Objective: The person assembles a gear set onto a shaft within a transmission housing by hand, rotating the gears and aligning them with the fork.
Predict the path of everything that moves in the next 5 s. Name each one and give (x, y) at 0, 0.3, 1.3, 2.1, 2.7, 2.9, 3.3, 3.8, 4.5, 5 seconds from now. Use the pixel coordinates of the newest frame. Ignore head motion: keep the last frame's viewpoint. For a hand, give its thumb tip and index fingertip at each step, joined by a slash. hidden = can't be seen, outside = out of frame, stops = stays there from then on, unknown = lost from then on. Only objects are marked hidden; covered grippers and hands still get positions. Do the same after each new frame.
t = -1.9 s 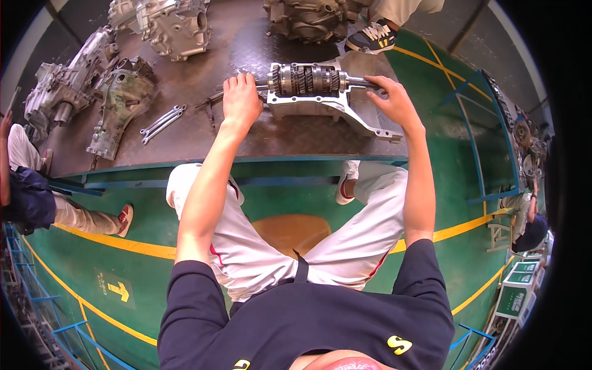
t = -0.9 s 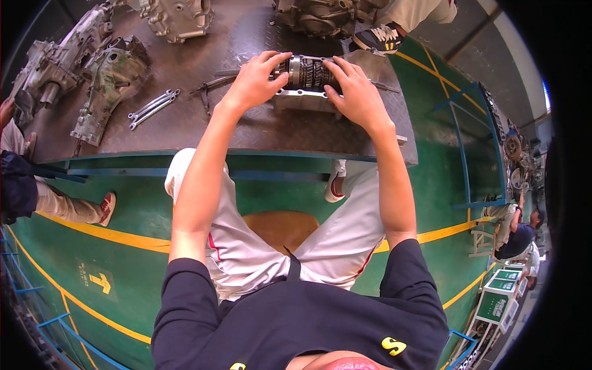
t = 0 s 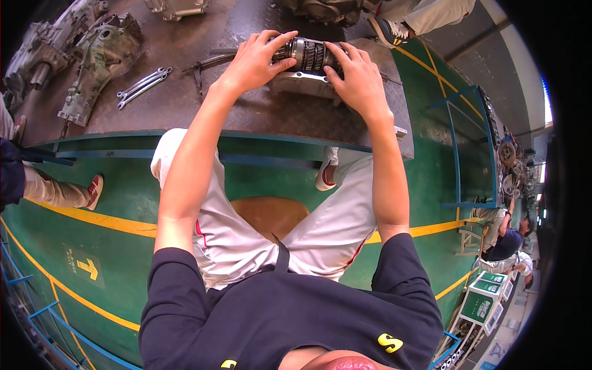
steel transmission shaft with dark gear set: (307, 55) (309, 57) (308, 57) (306, 57) (302, 58) (301, 58) (306, 57) (305, 58) (320, 58) (315, 53)
left hand: (294, 62)/(295, 33) (292, 64)/(295, 35) (290, 71)/(299, 38) (287, 69)/(297, 37) (287, 67)/(290, 38) (287, 66)/(291, 38) (293, 67)/(298, 37) (290, 67)/(297, 38) (308, 70)/(307, 41) (314, 69)/(311, 39)
right hand: (329, 68)/(330, 43) (335, 68)/(336, 45) (324, 68)/(334, 46) (318, 69)/(327, 45) (316, 69)/(325, 46) (316, 70)/(324, 46) (316, 71)/(325, 46) (318, 71)/(327, 47) (336, 71)/(342, 49) (334, 67)/(329, 41)

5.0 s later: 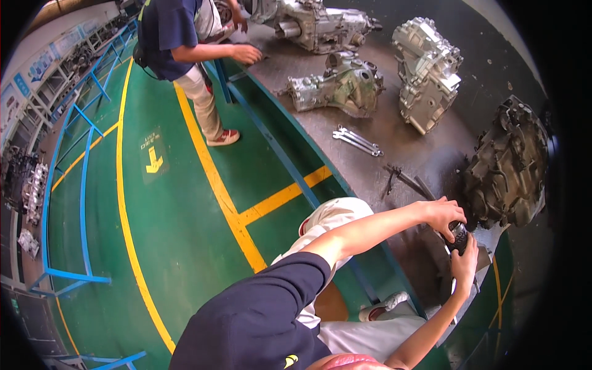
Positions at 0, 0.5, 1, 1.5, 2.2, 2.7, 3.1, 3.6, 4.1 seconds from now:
left hand: (450, 244)/(464, 223) (443, 234)/(460, 220) (441, 237)/(458, 222) (437, 231)/(455, 220) (438, 242)/(458, 221) (440, 241)/(460, 219) stops
right hand: (459, 252)/(470, 232) (446, 241)/(459, 230) (442, 241)/(462, 229) (444, 233)/(468, 218) (449, 249)/(465, 226) (452, 257)/(468, 235) (452, 254)/(469, 232) (452, 250)/(466, 229) (456, 255)/(471, 234)

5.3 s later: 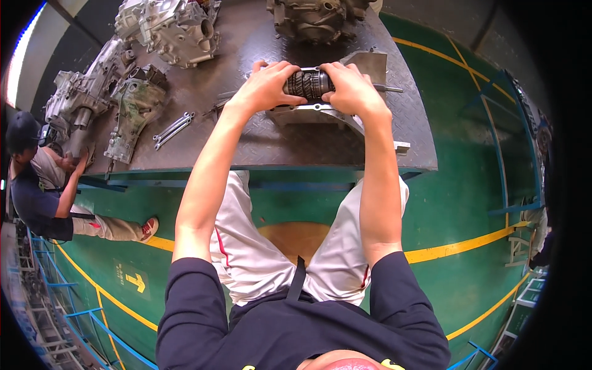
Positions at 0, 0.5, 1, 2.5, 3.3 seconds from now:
left hand: (302, 101)/(297, 70) (300, 100)/(297, 68) (298, 87)/(285, 51) (299, 92)/(295, 66) (300, 97)/(294, 66)
right hand: (329, 95)/(324, 71) (331, 94)/(329, 73) (334, 89)/(341, 56) (329, 84)/(325, 61) (325, 96)/(323, 62)

